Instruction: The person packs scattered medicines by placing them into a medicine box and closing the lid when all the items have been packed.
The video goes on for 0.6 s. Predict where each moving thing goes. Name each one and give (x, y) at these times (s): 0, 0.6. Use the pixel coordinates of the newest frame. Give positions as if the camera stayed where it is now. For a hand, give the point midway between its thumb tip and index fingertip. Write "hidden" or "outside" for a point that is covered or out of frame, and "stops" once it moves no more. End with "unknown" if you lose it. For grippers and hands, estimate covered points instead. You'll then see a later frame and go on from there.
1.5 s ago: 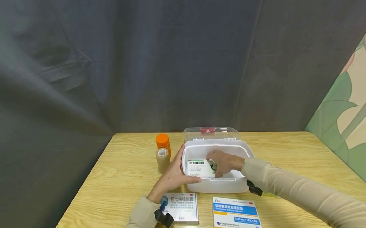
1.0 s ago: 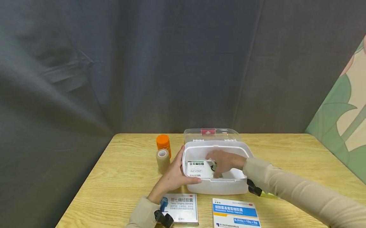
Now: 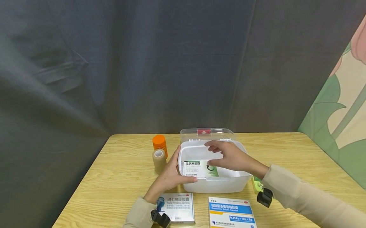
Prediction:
right hand: (211, 156) (220, 152)

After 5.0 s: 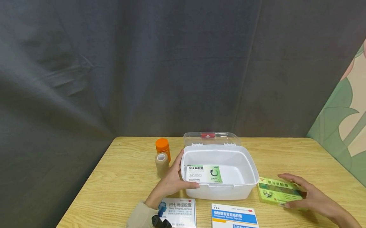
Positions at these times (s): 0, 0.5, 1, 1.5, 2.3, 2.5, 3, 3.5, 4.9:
yellow-green medicine carton: (281, 192) (281, 193) (281, 192) (281, 192) (284, 188) (286, 187) (291, 183) (293, 177) (285, 169)
right hand: (285, 187) (285, 191) (286, 191) (286, 190) (290, 186) (292, 185) (297, 182) (299, 175) (290, 167)

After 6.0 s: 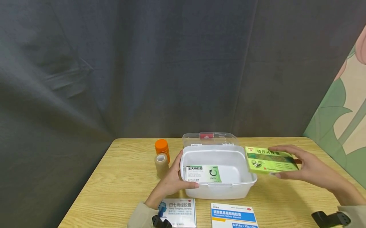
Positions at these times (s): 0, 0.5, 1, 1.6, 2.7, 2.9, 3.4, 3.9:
yellow-green medicine carton: (271, 161) (265, 159) (258, 160) (248, 159) (227, 161) (224, 161) (216, 164) (210, 168)
right hand: (277, 161) (270, 160) (264, 160) (254, 160) (232, 162) (228, 162) (221, 165) (215, 169)

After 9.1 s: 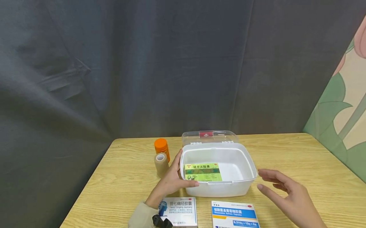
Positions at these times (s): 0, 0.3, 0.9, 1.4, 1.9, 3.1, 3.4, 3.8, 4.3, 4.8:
right hand: (263, 178) (263, 182) (260, 190) (253, 203) (247, 211) (244, 219) (244, 218) (246, 219) (248, 219) (249, 218)

